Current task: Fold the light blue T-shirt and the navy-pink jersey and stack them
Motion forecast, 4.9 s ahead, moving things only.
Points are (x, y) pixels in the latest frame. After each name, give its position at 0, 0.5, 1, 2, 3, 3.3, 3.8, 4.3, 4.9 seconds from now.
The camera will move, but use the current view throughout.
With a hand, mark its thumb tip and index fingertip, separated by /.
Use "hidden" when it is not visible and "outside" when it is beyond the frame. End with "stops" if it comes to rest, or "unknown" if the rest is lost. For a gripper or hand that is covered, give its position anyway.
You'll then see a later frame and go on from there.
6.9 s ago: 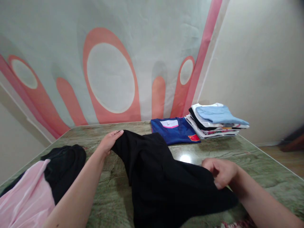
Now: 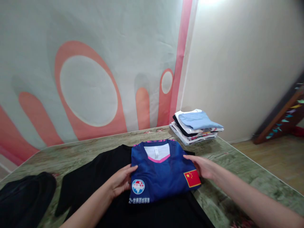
black T-shirt: (131, 209) (131, 209) (131, 209) (131, 209) (134, 201) (135, 180) (137, 178) (136, 179) (142, 191)
folded navy-pink jersey: (162, 173) (166, 159) (202, 105) (200, 119) (200, 122) stops
left hand: (140, 168)/(141, 165) (142, 146)/(144, 141) (184, 106)/(185, 104) (191, 126)/(187, 123) (116, 168)/(116, 158) (117, 156)/(116, 147) (83, 220)/(74, 227) (70, 225)/(75, 208) outside
right hand: (183, 159)/(180, 163) (189, 138)/(186, 137) unknown

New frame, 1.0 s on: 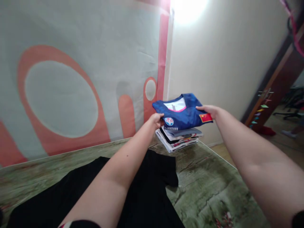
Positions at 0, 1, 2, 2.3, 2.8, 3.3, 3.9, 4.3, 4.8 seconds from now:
black T-shirt: (135, 199) (135, 199) (115, 222) (119, 195) (118, 196) (118, 194) (123, 209) stops
folded navy-pink jersey: (181, 113) (182, 126) (182, 129) stops
left hand: (165, 115)/(166, 113) (173, 135)/(169, 131) (90, 188)/(93, 176) (93, 173)/(93, 162) outside outside outside outside outside

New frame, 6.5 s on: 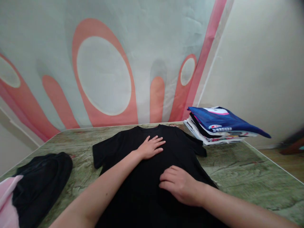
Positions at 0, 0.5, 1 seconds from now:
left hand: (161, 149)/(165, 142) (180, 143)/(183, 138) (186, 159)/(190, 149)
right hand: (167, 189)/(161, 189) (161, 226)/(161, 217) unknown

